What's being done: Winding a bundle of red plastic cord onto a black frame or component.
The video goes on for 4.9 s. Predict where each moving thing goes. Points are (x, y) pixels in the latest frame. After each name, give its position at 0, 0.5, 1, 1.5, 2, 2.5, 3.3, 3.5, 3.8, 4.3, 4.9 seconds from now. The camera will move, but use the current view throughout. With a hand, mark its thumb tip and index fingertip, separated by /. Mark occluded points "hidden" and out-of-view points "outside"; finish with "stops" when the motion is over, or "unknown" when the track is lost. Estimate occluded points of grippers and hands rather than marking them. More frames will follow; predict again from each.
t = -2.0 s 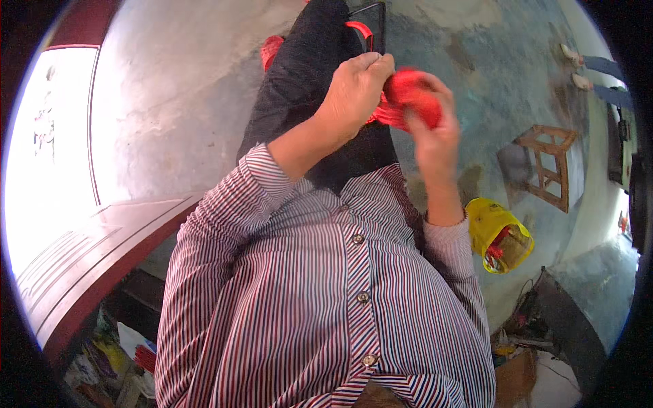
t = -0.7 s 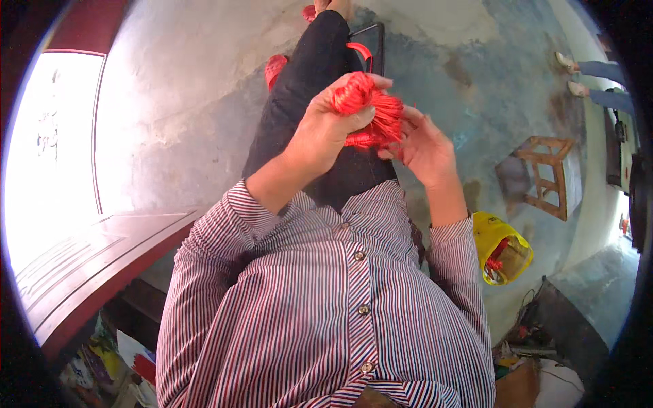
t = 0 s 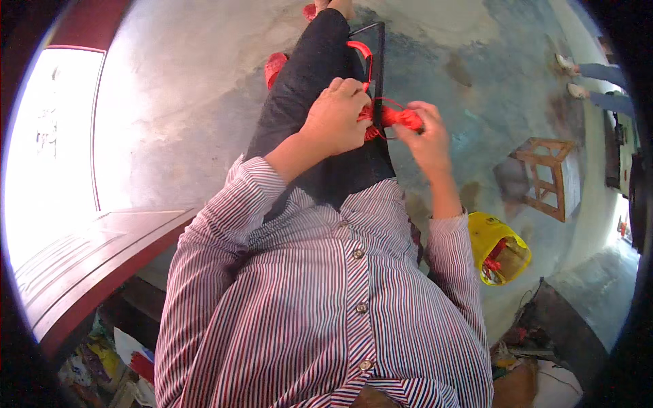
bundle of red plastic cord: (393, 117) (434, 313) (436, 170) (381, 137) (418, 106) (499, 228) (334, 84) (352, 109) (441, 130) (433, 166) (454, 195)
left hand: (366, 116)/(368, 100) (377, 140)/(366, 130) (367, 95)/(371, 96) (364, 103)/(363, 101) (370, 101)/(377, 108) (369, 91)/(367, 111) (335, 92)/(358, 73) (352, 119)/(358, 108) (364, 116)/(359, 89) (373, 139)/(361, 97) (405, 154)/(414, 118)
right hand: (400, 130)/(407, 110) (477, 322)/(453, 305) (445, 167)/(455, 157) (378, 129)/(381, 118) (437, 111)/(433, 92) (521, 214)/(512, 208) (422, 121)/(417, 108) (378, 129)/(381, 108) (462, 139)/(459, 117) (436, 155)/(434, 143) (471, 184)/(453, 158)

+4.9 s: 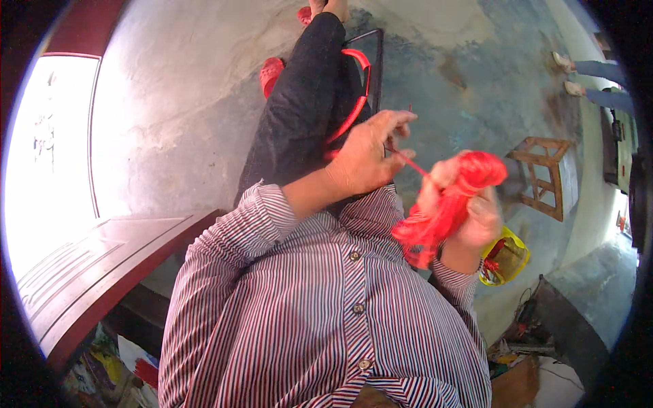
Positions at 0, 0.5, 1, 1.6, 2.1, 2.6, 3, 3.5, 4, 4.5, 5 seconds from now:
bundle of red plastic cord: (449, 204) (375, 137) (520, 177) (515, 239) (409, 191) (325, 107) (406, 125) (472, 187) (414, 186) (396, 137) (378, 142)
left hand: (401, 161)/(409, 125) (354, 117)/(351, 112) (372, 116)/(371, 122) (362, 130)/(365, 125) (398, 192)/(401, 167) (331, 115)/(348, 103) (354, 117)/(353, 95) (364, 137)/(357, 104) (368, 135)/(362, 107) (353, 110)/(353, 115) (350, 108)/(346, 108)
right hand: (466, 193)/(448, 168) (369, 140)/(373, 121) (548, 166)/(540, 168) (532, 228)/(527, 226) (431, 179)/(401, 176) (386, 132)/(384, 120) (416, 136)/(418, 121) (486, 162)/(476, 152) (403, 169)/(401, 171) (395, 149)/(394, 126) (374, 134)/(375, 114)

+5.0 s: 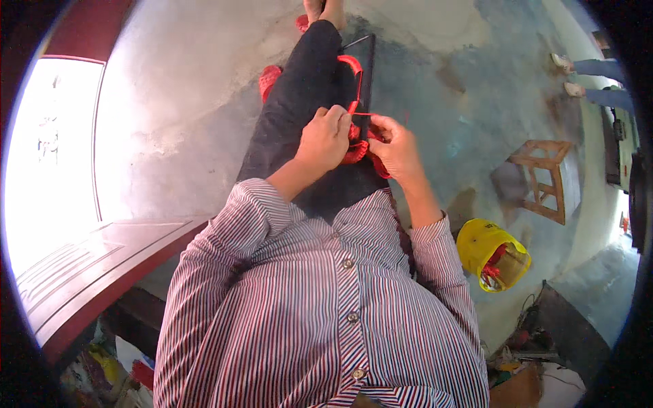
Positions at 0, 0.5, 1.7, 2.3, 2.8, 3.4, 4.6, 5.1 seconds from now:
bundle of red plastic cord: (373, 148) (398, 124) (362, 138) (330, 125) (402, 121) (477, 268) (371, 135) (509, 227)
black metal frame with red wrapping: (360, 98) (363, 99) (362, 65) (362, 65) (359, 102) (359, 103) (362, 92) (360, 101)
left hand: (345, 113)/(341, 114) (359, 95)/(363, 104) (364, 124)/(380, 106) (337, 131)/(346, 115) (347, 124)/(345, 100) (363, 134)/(358, 114) (361, 116)/(357, 118) (364, 122)/(363, 128)
right hand: (369, 140)/(371, 119) (406, 132)/(412, 109) (416, 128)/(378, 129) (370, 151)/(370, 127) (406, 130)/(412, 127) (483, 328)/(497, 280) (374, 137)/(378, 117) (560, 209)/(539, 206)

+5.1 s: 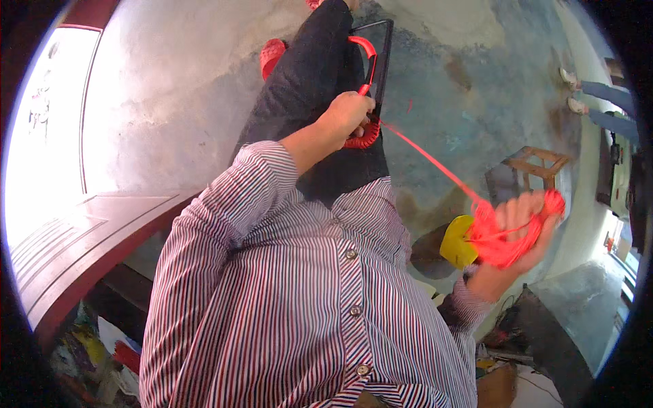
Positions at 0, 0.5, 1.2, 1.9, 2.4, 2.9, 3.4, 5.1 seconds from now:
bundle of red plastic cord: (510, 231) (437, 175) (329, 97) (530, 223) (424, 175) (467, 204) (374, 130) (520, 236)
black metal frame with red wrapping: (372, 84) (373, 84) (373, 84) (373, 85) (377, 98) (367, 96) stops
left hand: (372, 106)/(370, 112) (417, 186)/(418, 148) (336, 111)/(348, 102) (370, 117)/(367, 96) (366, 136)/(366, 111) (391, 137)/(397, 122) (355, 98)/(350, 99) (164, 5)/outside
right hand: (560, 221)/(542, 215) (464, 174)/(444, 143) (374, 125)/(373, 117) (555, 214)/(551, 199) (415, 157)/(411, 155) (466, 210)/(464, 175) (379, 138)/(387, 110) (532, 232)/(525, 215)

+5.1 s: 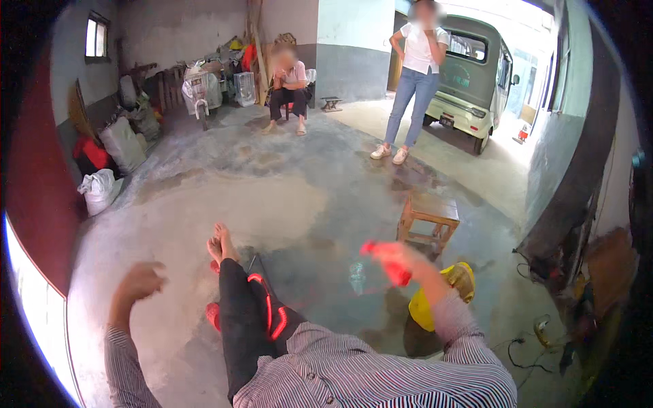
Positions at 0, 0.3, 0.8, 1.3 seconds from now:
bundle of red plastic cord: (390, 260) (342, 224) (354, 254) (299, 310)
left hand: (158, 275)/(153, 260) (243, 277)/(252, 204) (147, 222)/(152, 214) (295, 303)/(296, 288)
right hand: (385, 250)/(381, 252) (339, 213)/(319, 208) (357, 232)/(340, 242) (293, 285)/(282, 298)

